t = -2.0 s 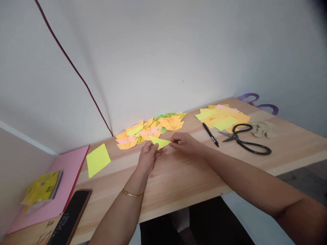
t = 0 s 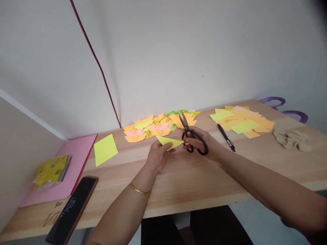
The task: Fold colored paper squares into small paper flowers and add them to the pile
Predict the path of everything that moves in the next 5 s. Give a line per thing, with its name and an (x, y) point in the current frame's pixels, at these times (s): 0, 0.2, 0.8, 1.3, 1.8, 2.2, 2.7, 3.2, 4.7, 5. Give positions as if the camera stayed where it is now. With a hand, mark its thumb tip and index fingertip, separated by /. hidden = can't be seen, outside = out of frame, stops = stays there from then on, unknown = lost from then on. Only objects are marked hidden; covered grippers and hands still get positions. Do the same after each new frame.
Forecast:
black scissors: (191, 135) (190, 141) (199, 141) (193, 150) (192, 150) stops
right hand: (186, 139)/(183, 132) (184, 145)/(181, 134) (190, 146)/(186, 138) (188, 159)/(184, 150) (187, 159)/(183, 151) (186, 159)/(185, 152) (185, 159)/(187, 152) (185, 162)/(185, 152) (184, 160)/(189, 155) (184, 158)/(190, 153)

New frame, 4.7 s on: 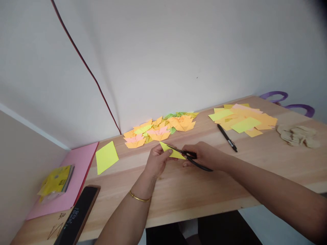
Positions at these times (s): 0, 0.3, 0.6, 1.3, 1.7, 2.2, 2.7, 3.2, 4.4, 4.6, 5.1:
folded yellow paper triangle: (173, 152) (172, 151) (173, 153) (175, 155) (175, 155) (178, 159) (178, 159) (162, 141) (164, 142) (165, 143) (172, 148)
black scissors: (190, 157) (189, 155) (187, 156) (188, 157) (187, 156) (187, 158) (189, 157) (210, 145) (207, 144) stops
thin yellow paper trimmings: hidden hidden hidden hidden hidden hidden hidden (177, 150) (193, 223) hidden hidden
left hand: (172, 151)/(174, 147) (167, 146)/(166, 146) (168, 147)/(168, 146) (170, 148)/(171, 148) (169, 147)/(171, 148) (173, 149)/(174, 151) (173, 150)/(174, 152) (155, 139)/(154, 141) (158, 140)/(157, 144) (158, 140)/(158, 144) (166, 144)/(166, 147)
right hand: (184, 165)/(190, 159) (184, 162)/(190, 157) (184, 165)/(186, 157) (185, 160)/(185, 158) (184, 164)/(186, 157) (183, 167)/(184, 159) (188, 157)/(190, 159) (211, 146)/(207, 143) (191, 191)/(187, 190) (182, 165)/(180, 168) (181, 149)/(182, 149)

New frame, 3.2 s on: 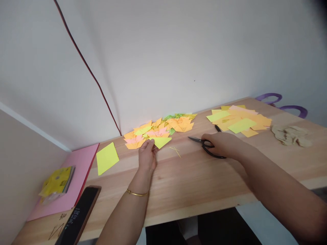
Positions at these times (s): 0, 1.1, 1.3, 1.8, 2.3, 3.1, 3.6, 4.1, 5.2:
folded yellow paper triangle: (161, 142) (163, 143) (164, 143) (171, 148) (170, 149) (165, 149) stops
black scissors: (207, 145) (204, 144) (204, 144) (204, 144) (204, 144) (203, 148) (200, 146) (190, 139) (191, 155)
thin yellow paper trimmings: (176, 150) (190, 219) hidden hidden hidden hidden hidden hidden hidden
left hand: (154, 140)/(154, 142) (157, 140)/(157, 144) (158, 141)/(157, 145) (165, 144)/(166, 147) (161, 142)/(164, 147) (170, 147)/(167, 146) (168, 146)/(165, 146) (168, 147)/(165, 147) (170, 150)/(170, 149)
right hand: (209, 146)/(205, 143) (189, 189)/(185, 188) (180, 164)/(178, 168) (179, 148)/(180, 149) (181, 148)/(183, 152) (194, 141)/(195, 141) (198, 148)/(197, 143) (189, 144)/(183, 136) (190, 169)/(186, 156)

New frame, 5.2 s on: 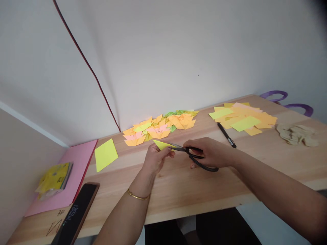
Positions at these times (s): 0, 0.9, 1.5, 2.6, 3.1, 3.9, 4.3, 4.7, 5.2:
folded yellow paper triangle: (164, 146) (163, 145) (164, 145) (168, 146) (157, 139) (161, 140) (166, 142) (174, 149) (180, 154)
black scissors: (193, 154) (192, 152) (193, 154) (192, 153) (189, 160) (234, 123) (241, 125) stops
left hand: (171, 148)/(171, 146) (171, 148)/(170, 146) (171, 148)/(170, 148) (173, 149)/(172, 148) (162, 141)/(159, 138) (164, 142)/(162, 138) (169, 145)/(166, 139) (174, 147)/(172, 148) (176, 155)/(177, 157)
right hand: (191, 168)/(187, 154) (188, 160)/(188, 153) (190, 169)/(186, 155) (187, 162)/(185, 153) (194, 161)/(180, 159) (232, 124)/(231, 125) (184, 140)/(182, 135) (184, 148)/(183, 151) (185, 153)/(189, 154)

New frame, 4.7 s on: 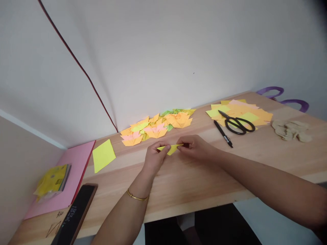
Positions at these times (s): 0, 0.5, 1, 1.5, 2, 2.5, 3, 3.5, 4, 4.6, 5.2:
folded yellow paper triangle: (171, 148) (177, 153) (180, 148) (181, 150) (175, 148) (173, 145) (172, 143) (171, 146) (166, 144) (173, 142) (175, 143)
left hand: (170, 147)/(169, 147) (173, 154)/(174, 156) (166, 145)/(166, 144) (175, 151)/(176, 154) (166, 146)/(165, 150) (163, 144)/(161, 146) (164, 143)/(166, 146) (176, 152)/(176, 149) (171, 148)/(170, 150) (173, 150)/(170, 153) (176, 152)/(175, 154)
right hand: (181, 148)/(180, 151) (182, 152)/(186, 153) (189, 145)/(191, 146) (180, 152)/(181, 153) (191, 146)/(192, 147) (186, 138)/(186, 138) (184, 141)/(188, 145) (180, 153)/(182, 153) (185, 144)/(186, 144) (180, 147)/(178, 147) (177, 155)/(172, 154)

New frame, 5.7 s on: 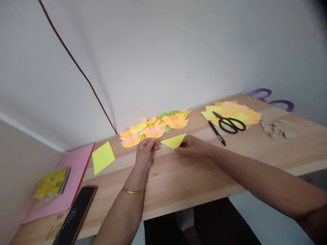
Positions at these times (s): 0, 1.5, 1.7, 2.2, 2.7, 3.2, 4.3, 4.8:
folded yellow paper triangle: (174, 142) (170, 144) (172, 148) (172, 144) (173, 149) (175, 148) (167, 139) (169, 141)
left hand: (155, 140)/(156, 142) (161, 143)/(160, 147) (165, 145)/(164, 147) (157, 139)/(160, 144) (170, 148)/(169, 146) (161, 149)/(161, 150) (165, 145)/(163, 144) (170, 147)/(168, 148)
right hand: (178, 152)/(175, 152) (183, 135)/(184, 135) (179, 142)/(183, 145) (180, 140)/(185, 143) (177, 146)/(180, 149) (181, 144)/(184, 146) (177, 141)/(177, 138) (177, 142)/(178, 144)

